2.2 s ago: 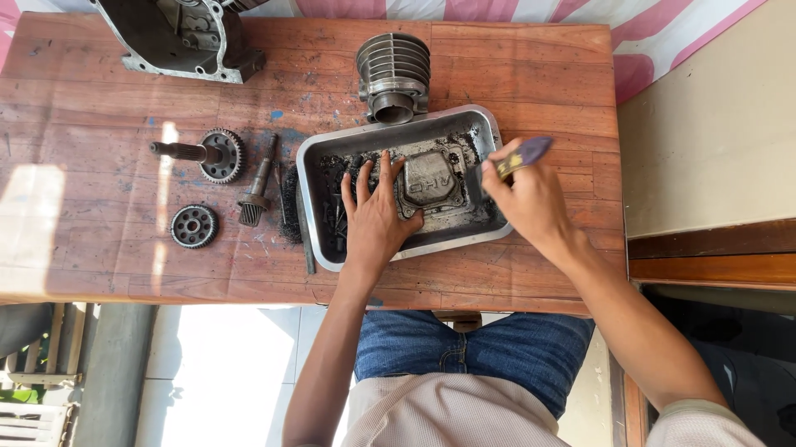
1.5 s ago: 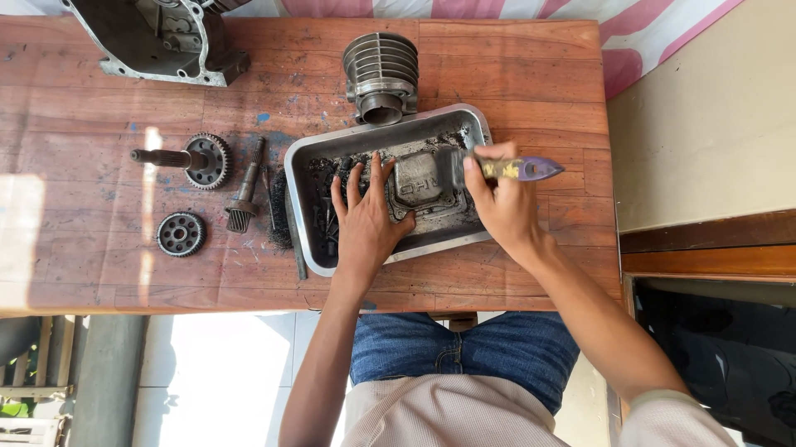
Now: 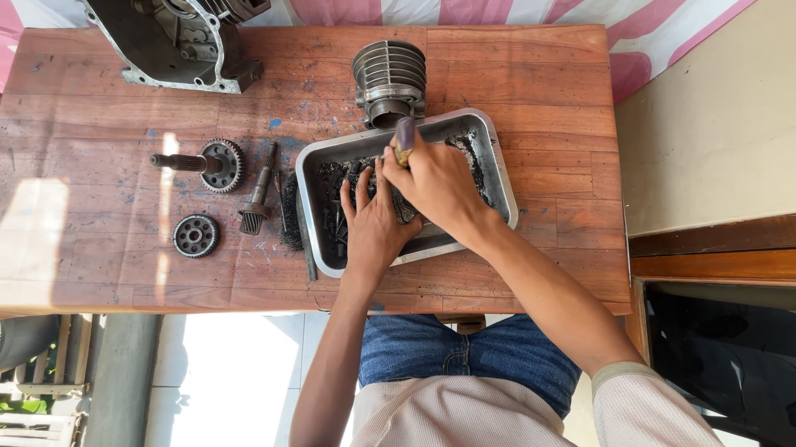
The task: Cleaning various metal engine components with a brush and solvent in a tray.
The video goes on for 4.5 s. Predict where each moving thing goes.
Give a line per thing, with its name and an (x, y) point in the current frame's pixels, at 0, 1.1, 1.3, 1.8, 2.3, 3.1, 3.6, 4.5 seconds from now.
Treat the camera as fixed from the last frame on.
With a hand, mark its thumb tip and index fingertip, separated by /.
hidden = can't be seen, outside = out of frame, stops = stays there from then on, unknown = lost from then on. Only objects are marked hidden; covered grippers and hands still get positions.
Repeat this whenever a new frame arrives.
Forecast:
paintbrush with purple and yellow handle: (404, 149) (485, 141) (512, 125) (474, 133) (442, 135) (420, 166) (444, 189) (485, 189)
right hand: (388, 150)/(393, 154) (468, 140)/(468, 138) (481, 122)/(483, 119) (450, 130)/(454, 127) (424, 144)/(435, 158) (406, 169)/(415, 170) (428, 189)/(436, 185) (467, 183)/(471, 181)

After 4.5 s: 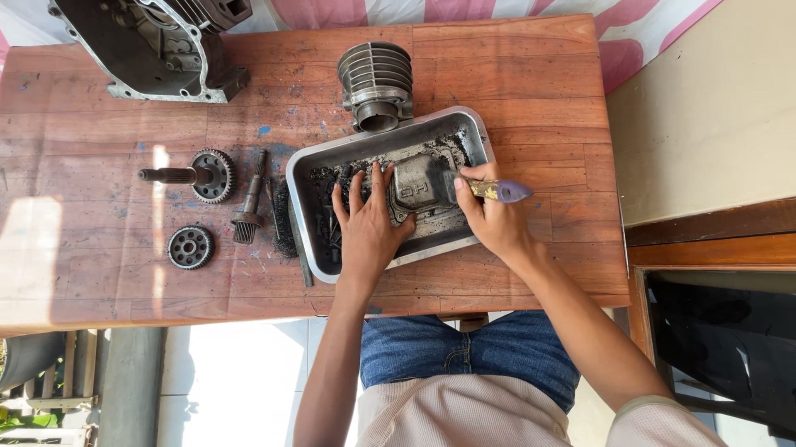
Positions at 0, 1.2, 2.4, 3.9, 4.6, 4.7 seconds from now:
paintbrush with purple and yellow handle: (475, 187) (482, 143) (538, 169) (497, 179) (525, 178) (521, 174)
metal valve cover: (418, 184) (418, 184) (439, 179) (412, 201) (426, 191) (426, 195)
left hand: (412, 218)/(378, 164) (413, 220)/(385, 159) (431, 198)/(433, 143) (392, 180)/(390, 177) (388, 180)/(395, 179) (390, 185)/(398, 184)
right hand: (457, 181)/(462, 179) (461, 139)/(464, 139) (515, 161)/(515, 158) (473, 176)/(473, 172) (505, 169)/(504, 162) (501, 165)/(496, 161)

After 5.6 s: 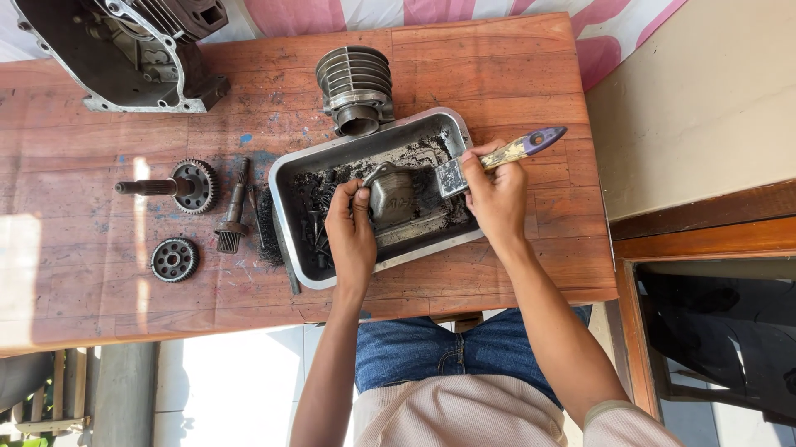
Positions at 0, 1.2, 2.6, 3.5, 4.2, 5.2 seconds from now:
paintbrush with purple and yellow handle: (488, 160) (451, 191) (471, 165) (465, 170) (440, 200) (503, 154)
metal valve cover: (392, 194) (389, 190) (386, 188) (387, 175) (384, 174) (388, 181)
right hand: (466, 155)/(465, 157) (420, 174)/(423, 176) (449, 159)/(450, 159) (436, 167)/(444, 137) (424, 199)/(423, 174) (479, 141)/(478, 148)

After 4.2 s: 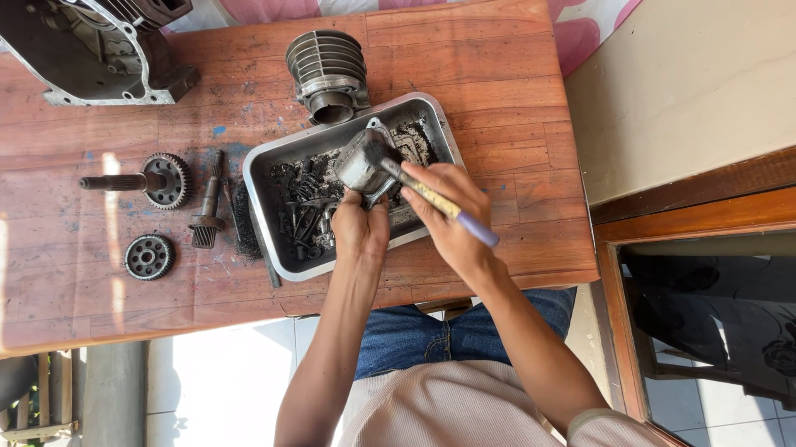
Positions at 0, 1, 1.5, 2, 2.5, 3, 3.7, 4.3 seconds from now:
paintbrush with purple and yellow handle: (423, 190) (485, 141) (448, 138) (493, 128) (459, 173) (480, 160) (466, 155) (436, 175)
metal valve cover: (368, 165) (372, 172) (371, 174) (393, 189) (389, 191) (386, 185) (380, 186) (377, 188)
left hand: (357, 186)/(355, 173) (353, 195)/(355, 182) (343, 190)/(348, 183) (356, 197)/(365, 192) (357, 195)/(366, 196) (356, 201)/(362, 204) stops
right hand: (406, 189)/(404, 164) (461, 128)/(460, 135) (424, 137)/(424, 140) (473, 116)/(475, 118) (435, 164)/(435, 162) (449, 150)/(457, 138) (437, 146)/(443, 140) (410, 168)/(414, 163)

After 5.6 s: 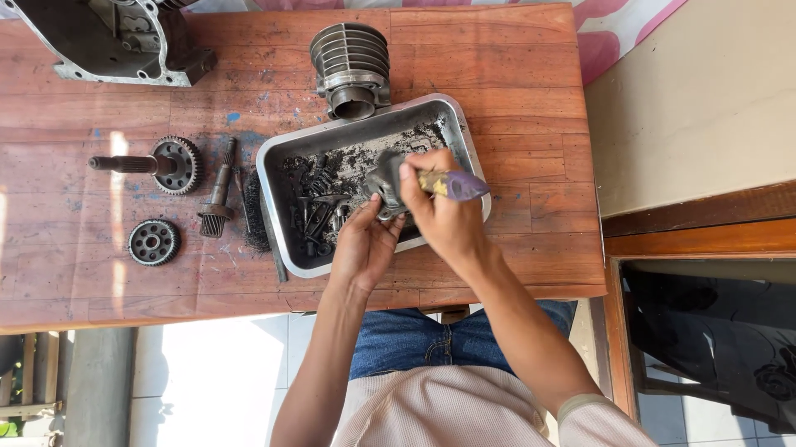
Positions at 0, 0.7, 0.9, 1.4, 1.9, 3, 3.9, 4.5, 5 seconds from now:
paintbrush with purple and yellow handle: (425, 180) (448, 186) (459, 190) (463, 188) (466, 192) (467, 183) (433, 154) (470, 133) (452, 142)
metal valve cover: (388, 189) (401, 187) (396, 192) (405, 188) (402, 182) (394, 182) (389, 184) (394, 185) (400, 178)
left hand: (373, 197)/(376, 201) (377, 197)/(374, 203) (380, 198)/(377, 204) (380, 196)/(377, 203) (379, 194)/(379, 198) (378, 190)/(378, 192) (383, 201)/(376, 193) (389, 210)/(380, 193) (406, 211)/(387, 184)
right hand: (402, 167)/(406, 167) (429, 169)/(429, 170) (430, 174)/(432, 172) (443, 172)/(443, 171) (447, 175)/(447, 171) (439, 168)/(437, 166) (411, 153)/(413, 152) (438, 126)/(446, 133) (428, 134)/(430, 137)

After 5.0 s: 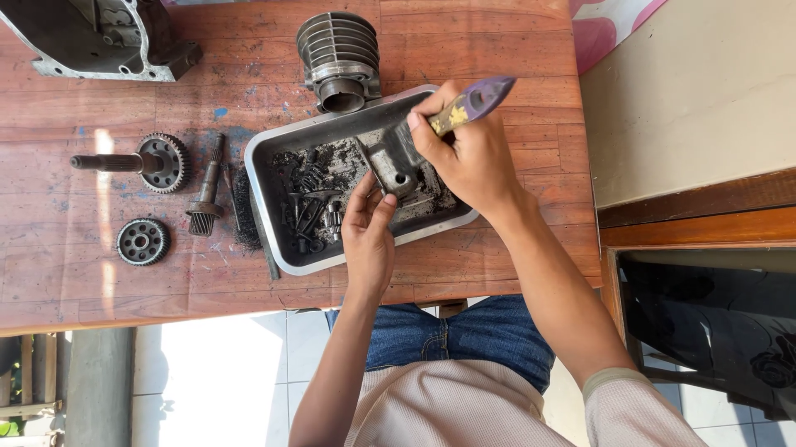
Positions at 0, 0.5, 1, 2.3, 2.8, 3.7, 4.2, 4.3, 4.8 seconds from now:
paintbrush with purple and yellow handle: (438, 124) (459, 144) (505, 112) (449, 162) (418, 186) (437, 174) (453, 163) (467, 148) (418, 169)
metal valve cover: (389, 165) (408, 173) (409, 175) (411, 183) (396, 177) (383, 161) (388, 161) (387, 160) (393, 174)
left hand: (396, 198)/(376, 171) (402, 196)/(361, 151) (412, 219)/(414, 195) (388, 203)/(382, 210) (368, 191)/(369, 187) (353, 185)/(354, 179) (348, 182)/(354, 174) (349, 183)/(353, 174) (358, 189)/(364, 182)
right hand: (414, 116)/(416, 120) (434, 140)/(437, 147) (470, 109)/(478, 118) (425, 175)/(421, 134) (412, 187)/(405, 168) (420, 180)/(415, 162) (423, 173)/(421, 154) (435, 153)/(436, 134) (400, 177)/(396, 162)

